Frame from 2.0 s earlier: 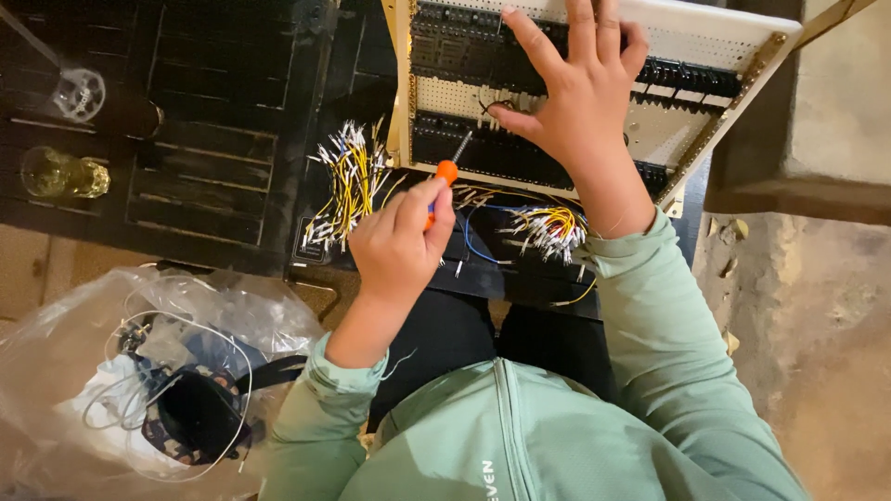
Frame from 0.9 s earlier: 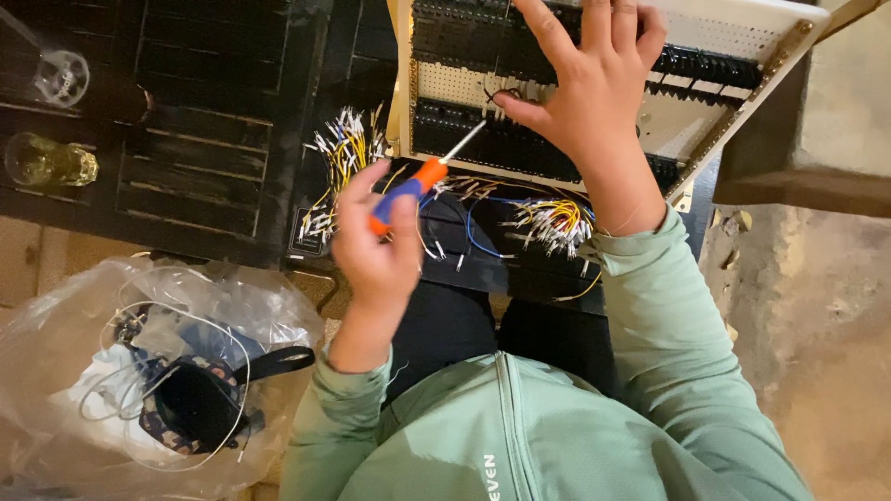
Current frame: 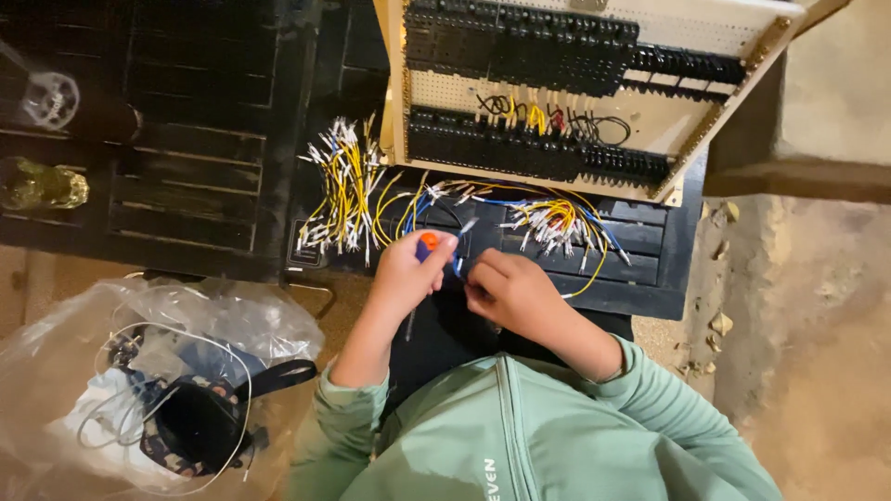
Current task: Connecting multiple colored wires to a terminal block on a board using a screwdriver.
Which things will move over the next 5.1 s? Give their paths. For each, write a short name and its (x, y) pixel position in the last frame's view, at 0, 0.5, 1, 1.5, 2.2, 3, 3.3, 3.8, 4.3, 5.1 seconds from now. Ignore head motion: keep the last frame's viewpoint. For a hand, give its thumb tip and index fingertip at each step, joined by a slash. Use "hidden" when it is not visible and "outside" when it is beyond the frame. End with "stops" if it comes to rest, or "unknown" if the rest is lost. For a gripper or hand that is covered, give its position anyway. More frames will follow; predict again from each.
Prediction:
orange and blue screwdriver: (434, 248) (437, 144) (445, 104) (443, 100) (447, 101) (404, 122) (442, 114) (454, 118) (471, 119) (470, 102)
blue wire: (458, 267) (470, 191) (466, 165) (467, 161) (478, 164) (474, 151) (478, 152) (478, 150) (486, 159) (485, 156)
left hand: (453, 243)/(453, 243) (465, 137)/(459, 134) (461, 95)/(461, 109) (466, 95)/(460, 110) (465, 94)/(463, 112) (395, 128)/(349, 109) (443, 128)/(400, 122) (466, 144)/(429, 138) (487, 164)/(484, 149) (476, 137)/(476, 112)
right hand: (463, 291)/(478, 285) (481, 213)/(483, 207) (477, 183)/(475, 173) (481, 183)/(478, 168) (491, 183)/(485, 169) (493, 169)/(492, 162) stops

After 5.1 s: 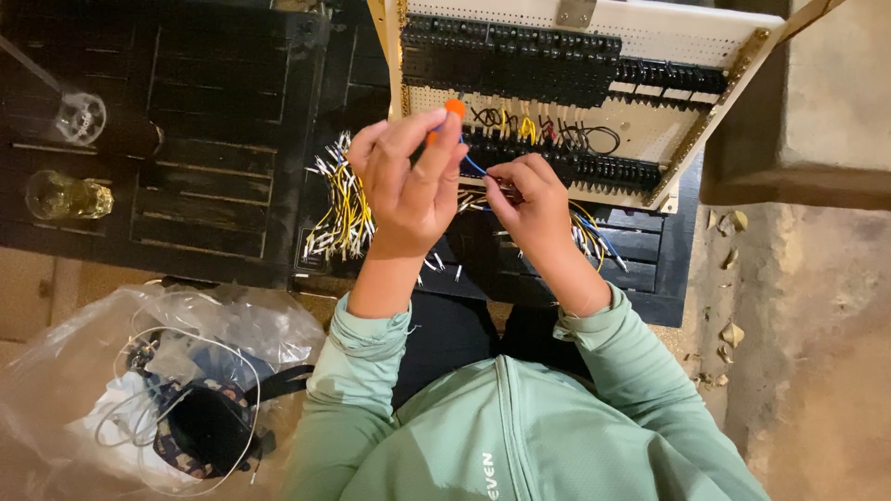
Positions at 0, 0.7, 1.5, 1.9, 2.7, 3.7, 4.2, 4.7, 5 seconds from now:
orange and blue screwdriver: (452, 114) (455, 115) (453, 115) (446, 114) (450, 116) (425, 176) (446, 224) (436, 236) (436, 236)
blue wire: (473, 164) (468, 152) (471, 153) (473, 154) (477, 154) (474, 149) (477, 132) (470, 123) (463, 107)
left hand: (460, 146)/(457, 123) (484, 156)/(459, 116) (477, 155)/(458, 121) (440, 153)/(436, 107) (449, 143)/(444, 113) (402, 180)/(390, 154) (429, 187)/(416, 178) (454, 99)/(461, 103) (440, 110)/(442, 106)
right hand: (489, 179)/(490, 173) (491, 173)/(492, 168) (494, 170)/(495, 165) (493, 170)/(494, 165) (499, 164)/(498, 159) (500, 159)/(497, 156) (500, 127)/(525, 82) (481, 119)/(497, 59) (492, 120)/(481, 80)

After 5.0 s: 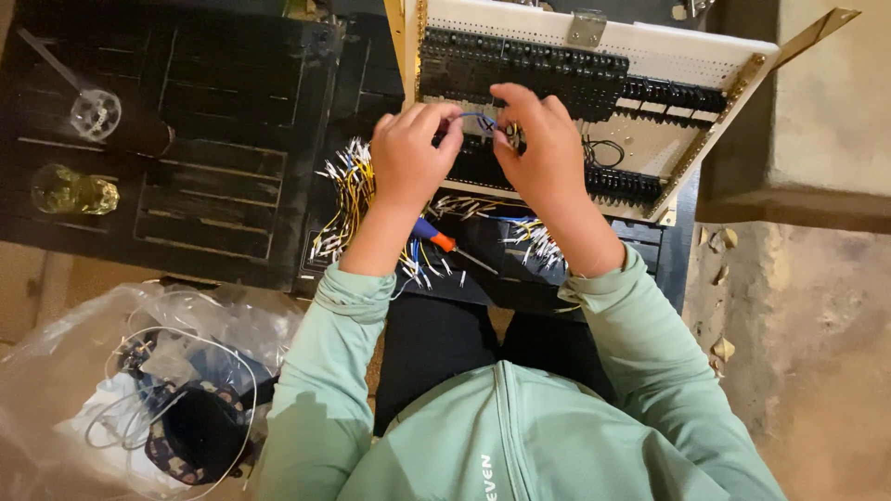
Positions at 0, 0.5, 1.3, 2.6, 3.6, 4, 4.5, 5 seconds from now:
orange and blue screwdriver: (444, 242) (444, 242) (444, 242) (444, 242) (444, 242) (448, 238) (424, 197) (465, 186)
left hand: (456, 120)/(457, 116) (475, 128)/(473, 126) (478, 128)/(474, 128) (476, 134)/(476, 133) (451, 159)/(444, 139) (433, 240)/(436, 220) (427, 214)/(404, 216) (472, 214)/(466, 210)
right hand: (505, 131)/(497, 92) (492, 111)/(495, 93) (495, 116)/(496, 117) (497, 119)/(495, 114) (503, 124)/(503, 119) (508, 133)/(504, 124) (508, 121)/(505, 121) (509, 121)/(508, 122)

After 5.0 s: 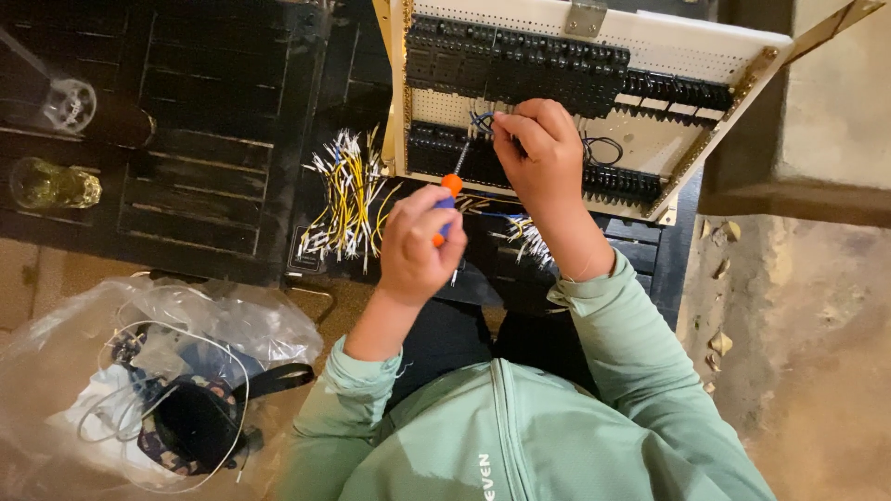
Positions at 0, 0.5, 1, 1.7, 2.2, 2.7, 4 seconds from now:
orange and blue screwdriver: (451, 188) (460, 187) (454, 183) (464, 177) (459, 173) (467, 174) (441, 194)
left hand: (460, 216)/(453, 213) (465, 214)/(456, 179) (457, 199)/(444, 171) (451, 211)/(489, 171) (469, 198)/(474, 159) (454, 185)/(460, 148) (405, 216)/(400, 201)
right hand: (502, 116)/(500, 118) (500, 118)/(499, 117) (500, 117)/(501, 117) (501, 116)/(502, 120) (499, 115)/(501, 117) (604, 198)/(605, 185) (559, 260)/(555, 253)

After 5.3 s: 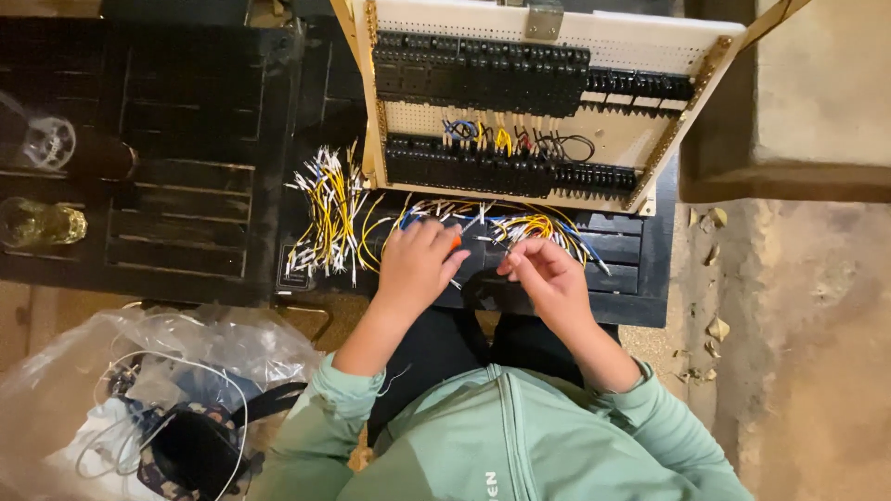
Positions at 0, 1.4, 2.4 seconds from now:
orange and blue screwdriver: (455, 239) hidden (421, 245)
black wire: (487, 271) (450, 246) (422, 172)
left hand: (466, 253)/(460, 229) (451, 209)/(463, 206) (434, 127)/(431, 125)
right hand: (511, 256)/(509, 253) (469, 274)/(471, 260) (428, 197)/(432, 181)

